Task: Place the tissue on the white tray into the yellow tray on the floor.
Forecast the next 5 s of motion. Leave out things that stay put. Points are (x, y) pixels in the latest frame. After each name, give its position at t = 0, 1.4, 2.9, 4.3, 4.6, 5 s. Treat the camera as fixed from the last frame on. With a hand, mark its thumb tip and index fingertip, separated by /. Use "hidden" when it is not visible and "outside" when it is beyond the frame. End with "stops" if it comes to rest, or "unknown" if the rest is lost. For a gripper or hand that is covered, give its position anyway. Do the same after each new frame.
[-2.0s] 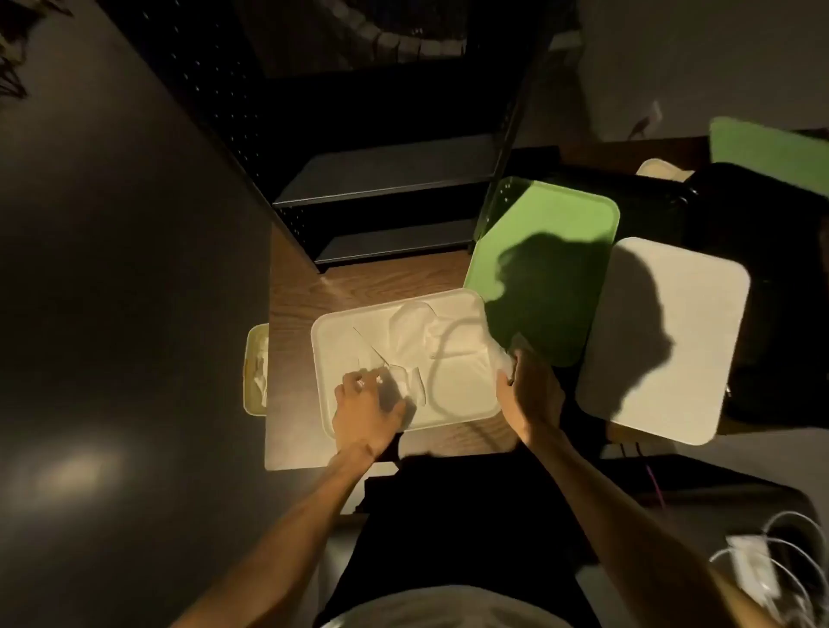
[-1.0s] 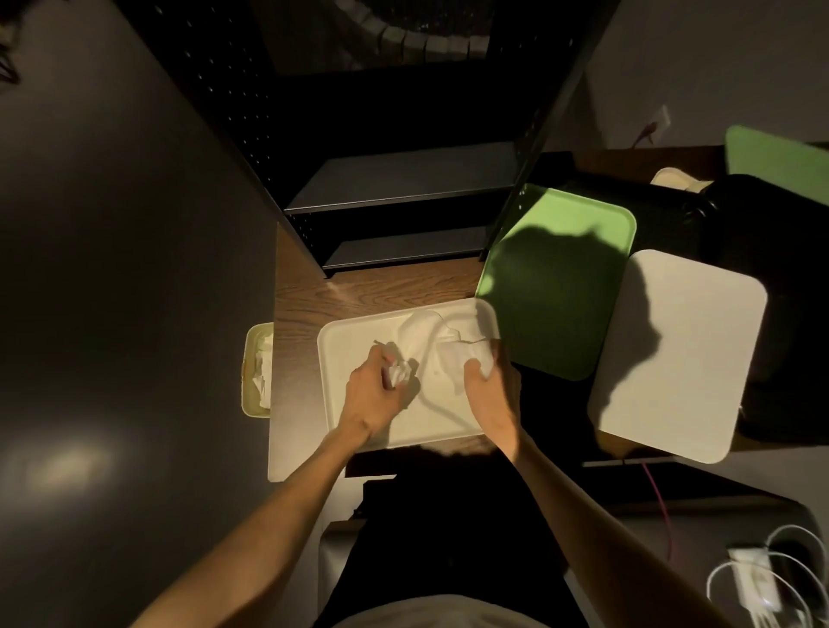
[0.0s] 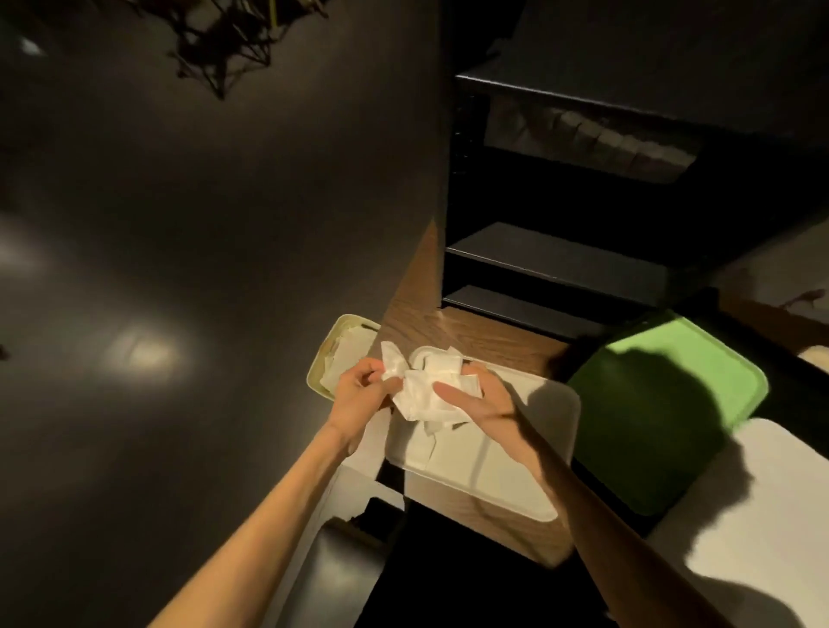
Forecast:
bunch of crumpled white tissues: (427, 386) (334, 356) (343, 359) stops
flat folded white tissue: (414, 443) (414, 443) (414, 443) (441, 405) (345, 351) (298, 340)
left hand: (397, 385)/(393, 385) (304, 375)/(307, 366) (429, 365)/(444, 349) (424, 412)/(438, 413) (299, 372)/(312, 367) (267, 374)/(276, 367)
right hand: (439, 387)/(445, 374) (323, 344)/(345, 342) (472, 372)/(479, 352) (449, 406)/(458, 396) (358, 347)/(366, 341) (303, 334)/(311, 331)

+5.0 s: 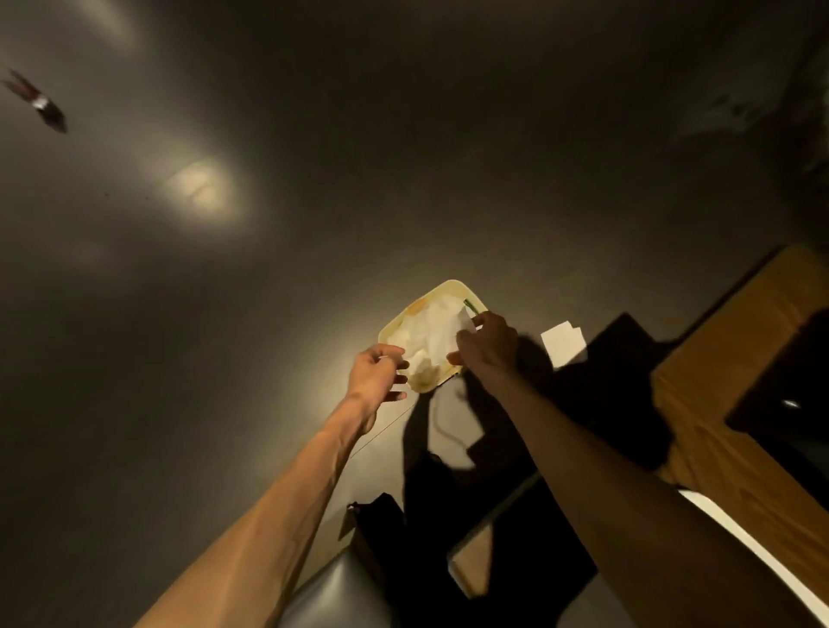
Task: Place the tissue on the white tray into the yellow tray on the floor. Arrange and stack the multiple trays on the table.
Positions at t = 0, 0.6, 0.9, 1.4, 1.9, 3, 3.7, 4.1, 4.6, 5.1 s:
flat folded white tissue: (451, 331) (435, 327) (435, 313) hidden hidden hidden hidden hidden hidden hidden
left hand: (391, 362)/(405, 356) (383, 375)/(391, 368) (386, 371)/(398, 358) (560, 399)/(586, 350) outside outside outside outside outside outside
right hand: (464, 330)/(471, 326) (433, 347)/(437, 345) (422, 340)/(424, 330) (672, 419)/(677, 363) outside outside outside outside outside outside

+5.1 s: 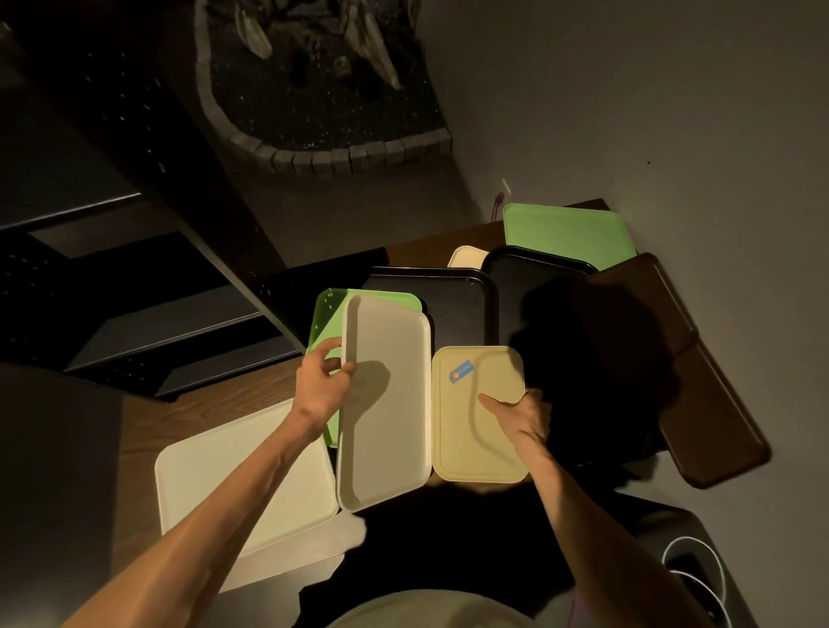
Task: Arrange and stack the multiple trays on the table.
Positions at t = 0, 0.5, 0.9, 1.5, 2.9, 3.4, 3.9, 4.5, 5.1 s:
cream-white tray: (244, 484) (244, 484) (244, 484) (244, 484) (244, 484) (201, 501) (250, 536) (366, 433) hidden
white tray: (385, 400) (367, 401) (373, 404) (379, 429) (357, 437) (271, 472) (279, 478) (356, 428) (374, 382)
small yellow tray: (481, 413) (480, 374) (522, 336) (513, 355) stops
left hand: (349, 361)/(344, 340) (321, 362)/(326, 347) (328, 361)/(328, 351) (328, 393)/(326, 383) (266, 512)/(272, 501) (255, 547)/(256, 540) (218, 539)/(224, 521) (312, 423)/(317, 422) (316, 381)/(296, 376)
right hand: (476, 400)/(521, 404) (482, 349)/(493, 355) (486, 327)/(495, 308) (467, 353)/(468, 329) (387, 392)/(385, 389) (280, 422)/(274, 413) (299, 412)/(309, 411) (412, 397)/(406, 393) (420, 369)/(431, 379)

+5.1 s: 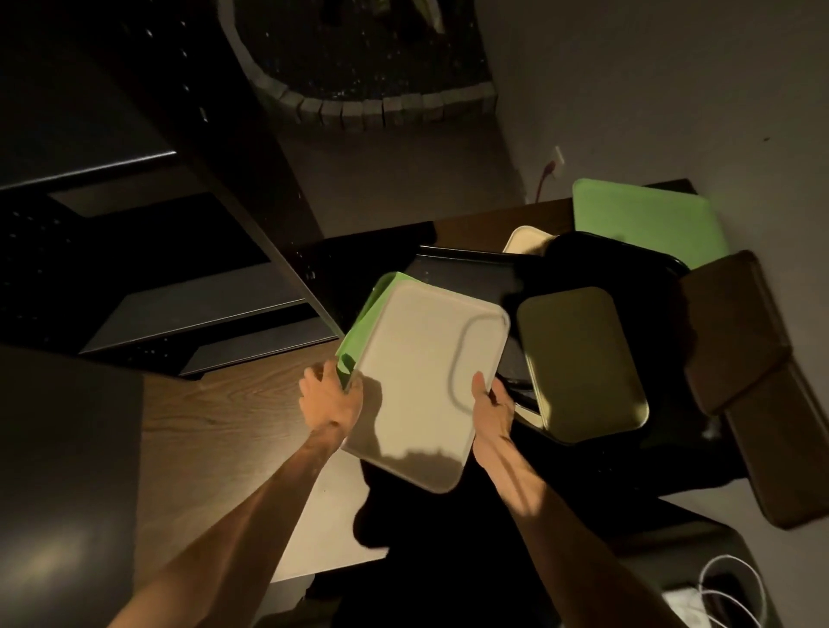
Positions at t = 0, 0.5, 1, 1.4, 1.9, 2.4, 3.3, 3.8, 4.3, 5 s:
white tray: (425, 383) (414, 390) (425, 408) (412, 439) (308, 492) (272, 488) (280, 407) stops
small yellow tray: (582, 364) (582, 364) (582, 364) (582, 364) (582, 364) (582, 364) (614, 376) (822, 365) stops
brown tray: (734, 331) (734, 331) (734, 331) (734, 331) (734, 331) (734, 331) (734, 331) (712, 332) (698, 334) (617, 346)
left hand: (358, 374)/(333, 365) (351, 392)/(350, 401) (369, 407)/(369, 424) (361, 441)/(359, 458) (247, 514)/(240, 522) (202, 516)/(200, 521) (511, 409)/(510, 393) (546, 382)/(526, 371) (692, 310)/(654, 316) (624, 350)/(620, 323)
right hand: (476, 370)/(482, 379) (479, 369)/(479, 369) (492, 372)/(495, 378) (475, 410)/(471, 410) (353, 462)/(357, 465) (322, 464)/(328, 448) (606, 382)/(608, 369) (731, 387)/(726, 411) (733, 425)/(735, 416) (735, 433)/(750, 424)

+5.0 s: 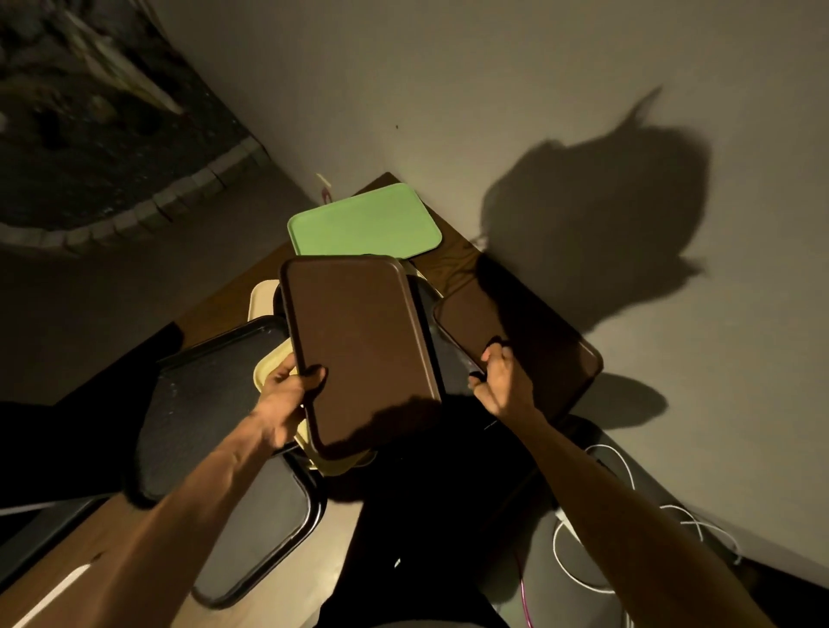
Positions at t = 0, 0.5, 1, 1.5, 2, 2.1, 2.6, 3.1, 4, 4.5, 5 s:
brown tray: (360, 356) (369, 368) (365, 359) (355, 363) (294, 363) (282, 365) (352, 335) (316, 311) hidden hidden hidden
brown tray: (521, 339) (522, 346) (421, 333) (384, 353) (389, 338) (384, 342) (357, 332) (318, 310) (302, 326) (253, 309) (184, 394)
green tray: (364, 225) (364, 225) (364, 225) (364, 225) (364, 225) (364, 225) (364, 225) (364, 225) (346, 144) (341, 208) (298, 331)
left hand: (326, 374)/(322, 348) (334, 391)/(329, 366) (345, 362)/(352, 350) (300, 364)/(331, 365) (263, 351)/(307, 361) (262, 352)/(304, 364) (287, 332)/(307, 338) (267, 309)/(271, 299) (245, 323)/(250, 315) (177, 282)/(208, 292) (124, 360)/(208, 365)
right hand: (475, 377)/(486, 361) (479, 370)/(483, 364) (390, 343)/(397, 335) (326, 359)/(315, 359) (363, 295)/(425, 247) (368, 294)/(434, 257) (349, 282)/(391, 274) (413, 246)/(417, 251) (374, 148)/(376, 161) (346, 89)/(357, 101) (268, 230)/(269, 223)

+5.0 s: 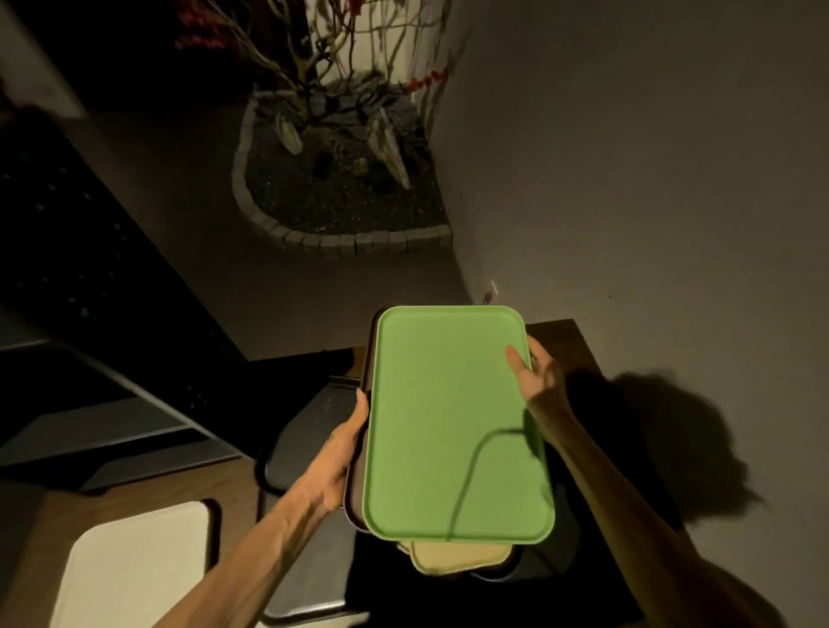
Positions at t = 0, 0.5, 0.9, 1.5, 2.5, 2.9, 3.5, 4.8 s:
small yellow tray: (460, 554) (460, 554) (460, 554) (460, 554) (460, 554) (460, 554) (460, 554) (445, 492)
green tray: (456, 422) (311, 531) outside outside outside outside outside (129, 569)
left hand: (373, 394)/(402, 421) (242, 514)/(269, 518) (101, 606)/(141, 611) outside/(70, 623) outside outside outside (412, 511)/(414, 510)
right hand: (506, 349)/(504, 342) (390, 439)/(398, 436) (273, 511)/(271, 511) (194, 600)/(208, 582) (176, 604)/(201, 569) (179, 604)/(205, 574) (178, 608)/(194, 601) (494, 503)/(514, 491)

